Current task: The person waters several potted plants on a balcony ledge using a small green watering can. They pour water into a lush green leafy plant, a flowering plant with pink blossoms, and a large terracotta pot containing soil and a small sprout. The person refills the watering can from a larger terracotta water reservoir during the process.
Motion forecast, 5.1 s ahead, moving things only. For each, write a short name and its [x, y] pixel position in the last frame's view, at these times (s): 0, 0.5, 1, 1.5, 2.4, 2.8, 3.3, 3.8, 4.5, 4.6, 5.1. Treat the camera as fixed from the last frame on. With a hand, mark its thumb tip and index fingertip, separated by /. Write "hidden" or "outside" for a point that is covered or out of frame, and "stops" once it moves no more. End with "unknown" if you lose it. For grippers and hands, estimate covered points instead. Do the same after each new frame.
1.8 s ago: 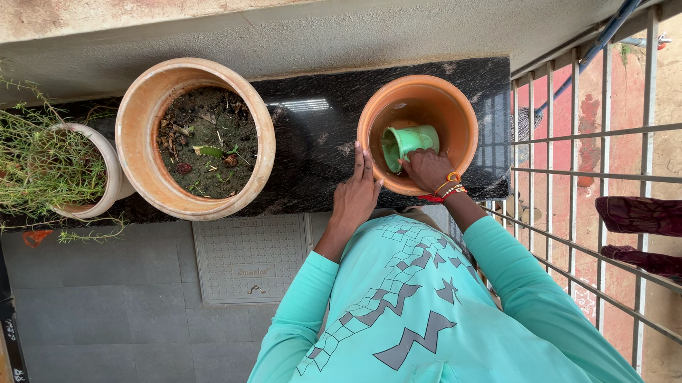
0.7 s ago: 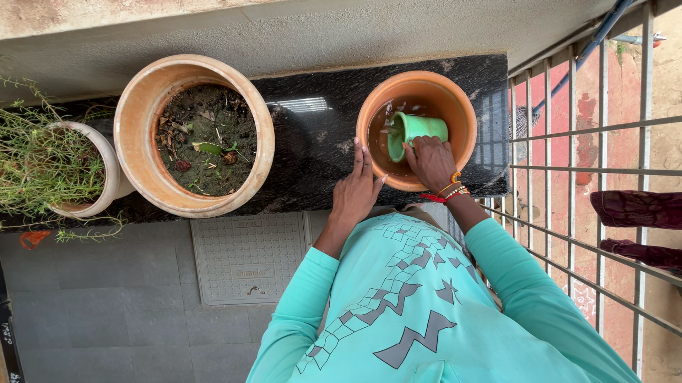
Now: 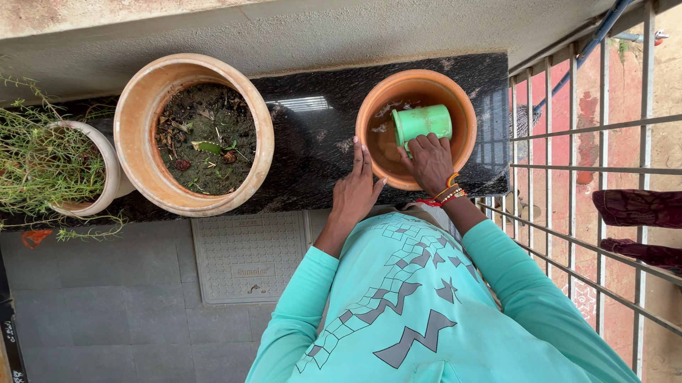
small green plastic watering mug: [422, 126] [422, 130] [425, 132] [422, 133] [422, 139] [416, 136] [410, 139] [409, 140] [411, 144] [411, 144] [406, 143]
left hand: [384, 178]/[362, 147] [384, 178]/[361, 146] [382, 183]/[362, 146] [383, 183]/[364, 147] [386, 185]/[367, 145] [385, 185]/[367, 146] [383, 183]/[365, 147] [381, 187]/[364, 148] [384, 186]/[369, 148] [385, 178]/[370, 145] [322, 178]/[339, 186]
right hand: [400, 150]/[413, 153] [410, 145]/[421, 148] [415, 145]/[427, 147] [406, 149]/[417, 150] [409, 152]/[428, 156] [417, 145]/[434, 154] [421, 146]/[432, 158] [428, 143]/[438, 159] [430, 146]/[440, 161] [429, 145]/[439, 160] [423, 143]/[435, 157]

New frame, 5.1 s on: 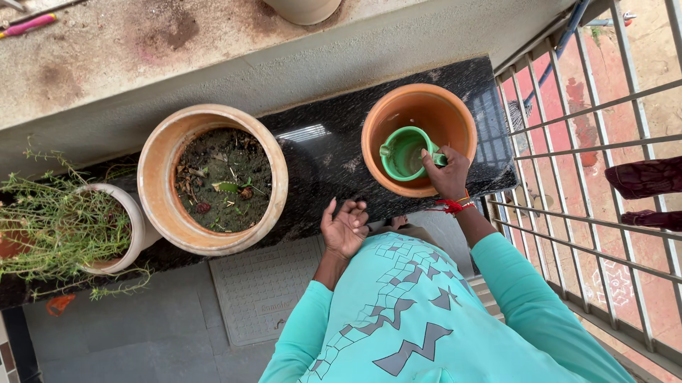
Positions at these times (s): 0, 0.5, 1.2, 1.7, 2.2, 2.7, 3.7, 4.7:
small green plastic watering mug: [407, 154] [405, 151] [405, 140] [446, 130] [306, 183] [276, 197] [271, 195] [277, 193]
left hand: [332, 198]/[350, 204] [309, 222]/[326, 217] [229, 244]/[231, 239] [228, 233]/[194, 228] [223, 231]/[181, 213] [222, 230]/[182, 213] [224, 228]/[179, 212] [226, 232]/[188, 211]
right hand: [423, 152]/[437, 163] [420, 148]/[434, 158] [422, 136]/[437, 152] [480, 139]/[474, 154] [330, 188]/[342, 209] [288, 194]/[311, 212] [278, 192]/[300, 202] [284, 190]/[307, 204]

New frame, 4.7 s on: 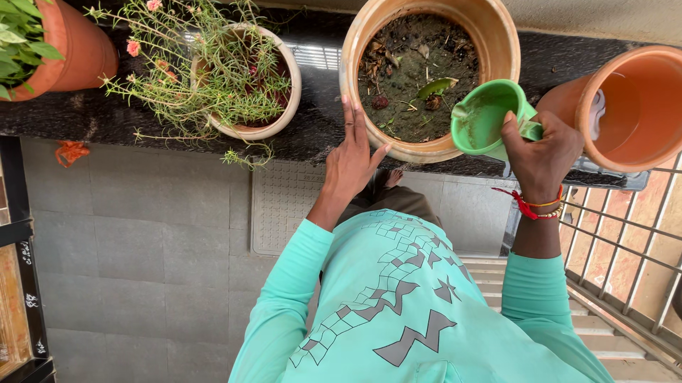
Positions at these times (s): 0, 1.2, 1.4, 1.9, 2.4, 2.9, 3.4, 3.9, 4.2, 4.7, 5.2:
small green plastic watering mug: [490, 119] [489, 118] [488, 120] [482, 125] [485, 120] [479, 128] [480, 128] [484, 128] [484, 127] [486, 129] [490, 130]
left hand: [388, 143]/[352, 104] [377, 138]/[350, 106] [375, 140]/[350, 106] [372, 148]/[352, 106] [369, 148]/[351, 103] [373, 145]/[351, 105] stops
right hand: [508, 118]/[528, 144] [507, 114]/[522, 132] [507, 117]/[522, 136] [499, 126]/[511, 152] [507, 120]/[519, 149] [498, 129]/[509, 149] [496, 128]/[506, 142] [502, 129]/[513, 144] [502, 127]/[515, 146] [507, 129]/[516, 149] [514, 129]/[523, 149]

